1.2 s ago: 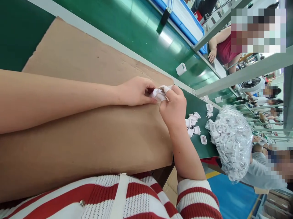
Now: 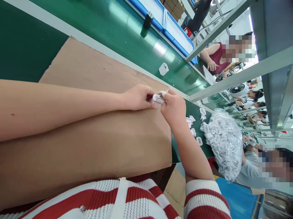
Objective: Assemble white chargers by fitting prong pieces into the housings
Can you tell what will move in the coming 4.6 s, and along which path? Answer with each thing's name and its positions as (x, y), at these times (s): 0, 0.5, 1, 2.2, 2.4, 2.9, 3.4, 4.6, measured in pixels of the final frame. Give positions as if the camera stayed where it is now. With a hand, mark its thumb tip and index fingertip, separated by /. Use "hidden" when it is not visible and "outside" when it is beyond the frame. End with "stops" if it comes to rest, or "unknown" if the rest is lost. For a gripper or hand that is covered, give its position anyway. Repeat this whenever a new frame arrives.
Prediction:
white charger housing: (154, 99) (154, 99) (155, 99) (150, 57) stops
white charger housing: (163, 69) (163, 69) (163, 69) (137, 40) (135, 35) (168, 102) (167, 100) (171, 78)
white prong piece: (158, 99) (159, 100) (159, 99) (153, 51) stops
white prong piece: hidden hidden hidden (222, 115) (232, 122) (217, 111) hidden (180, 73)
left hand: (159, 107)/(153, 105) (158, 106)/(153, 104) (159, 106)/(153, 104) (151, 62)/(149, 45) (149, 55)/(143, 38) (156, 107)/(160, 101) (157, 109)/(156, 102) (155, 86)/(152, 81)
right hand: (166, 102)/(160, 103) (166, 102)/(158, 98) (165, 104)/(159, 101) (184, 103)/(182, 98) (178, 104)/(177, 97) (170, 104)/(172, 96) (166, 99)/(166, 96) (181, 103)/(184, 95)

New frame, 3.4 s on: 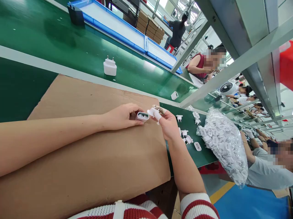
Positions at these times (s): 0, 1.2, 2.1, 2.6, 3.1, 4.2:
white charger housing: (143, 116) (145, 96) (116, 61) stops
white charger housing: (174, 96) (174, 96) (159, 89) (152, 115) (142, 116) (139, 118)
white prong piece: (154, 113) (148, 92) (114, 53) stops
white prong piece: hidden hidden (163, 115) (164, 113) (151, 114) (147, 114)
left hand: (145, 123)/(145, 115) (141, 101)/(139, 96) (155, 93)/(159, 86) (151, 121)/(145, 112) (147, 122)/(146, 118) (148, 123)/(148, 118)
right hand: (152, 111)/(152, 108) (170, 111)/(172, 104) (161, 119)/(162, 111) (162, 114)/(163, 106) (151, 116)/(151, 107) (149, 119)/(146, 107)

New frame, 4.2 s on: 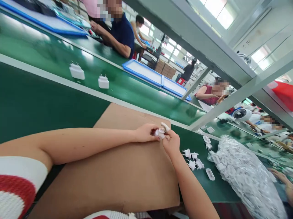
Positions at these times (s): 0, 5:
left hand: (161, 140)/(161, 135) (161, 119)/(161, 117)

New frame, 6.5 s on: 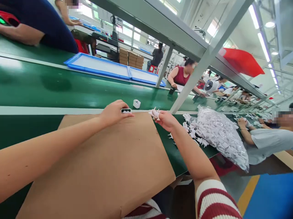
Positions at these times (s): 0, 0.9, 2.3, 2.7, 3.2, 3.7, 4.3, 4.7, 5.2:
white charger housing: (126, 111) (127, 128) (124, 127) (126, 129) (108, 93) (16, 87) stops
white charger housing: (136, 104) (136, 104) (136, 104) (136, 104) (136, 104) (126, 108) (111, 115) (134, 124) (133, 128)
white prong piece: (155, 114) (122, 120) (95, 129) (104, 128) (97, 81) (83, 84) stops
white prong piece: hidden hidden hidden hidden hidden (159, 127) (137, 131) (143, 120) (137, 123)
left hand: (134, 115)/(127, 112) (131, 132)/(132, 127) (133, 134)/(130, 130) (130, 133)/(130, 129) (115, 97)/(111, 97) (81, 94)/(60, 78) (112, 108)/(110, 100) (136, 136)/(138, 122) (138, 135)/(137, 127)
right hand: (151, 114)/(151, 115) (134, 125)/(134, 116) (137, 130)/(130, 129) (136, 130)/(131, 128) (172, 136)/(162, 131) (162, 126)/(155, 125) (139, 131)/(139, 126) (143, 126)/(145, 122) (139, 127)/(141, 122)

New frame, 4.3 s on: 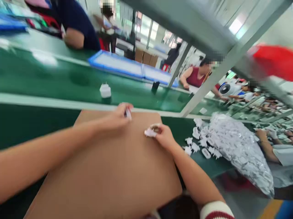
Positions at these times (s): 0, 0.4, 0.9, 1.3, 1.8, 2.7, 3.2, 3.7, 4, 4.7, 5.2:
white charger housing: (128, 113) (146, 123) (144, 126) (145, 127) (144, 128) (119, 93) (128, 95) stops
white charger housing: hidden hidden (174, 104) (174, 104) (174, 104) (174, 104) (174, 104) (168, 104) (161, 118) (137, 122) (137, 123)
white prong piece: (150, 132) (157, 123) (151, 125) (149, 126) (149, 128) (119, 88) (128, 92) stops
white prong piece: hidden hidden hidden hidden hidden (184, 136) (161, 128) (174, 122) (174, 122) (147, 123) (147, 123)
left hand: (129, 106)/(128, 97) (148, 135)/(151, 121) (149, 135)/(149, 126) (151, 134)/(150, 132) (151, 134)/(150, 132) (122, 97)/(118, 93) (153, 99)/(154, 93) (163, 107)/(162, 104) (157, 122)/(151, 119) (154, 129)/(150, 128) (153, 130)/(149, 128)
right hand: (150, 131)/(152, 125) (155, 127)/(158, 122) (151, 126)/(153, 122) (153, 129)/(150, 125) (157, 132)/(150, 129) (184, 139)/(178, 133) (157, 131)/(156, 128) (166, 120)/(165, 121) (164, 121)/(166, 119) (156, 126)/(149, 122) (157, 126)/(150, 123)

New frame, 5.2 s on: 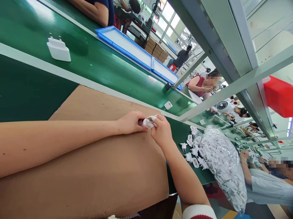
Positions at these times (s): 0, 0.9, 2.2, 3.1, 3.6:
white charger housing: (145, 123) (138, 96) (84, 76) stops
white charger housing: (168, 105) (168, 105) (153, 127) (142, 126) (142, 128)
white prong piece: (149, 123) (140, 94) (112, 72) stops
white prong piece: hidden hidden (162, 130) (148, 123) (146, 124)
left hand: (150, 130)/(144, 127) (139, 102)/(135, 99) (148, 131)/(152, 120) (146, 131)/(144, 128) (147, 131)/(143, 129)
right hand: (154, 126)/(146, 122) (183, 143)/(179, 134) (161, 132)/(165, 124) (154, 126)/(144, 120) (151, 127)/(144, 126)

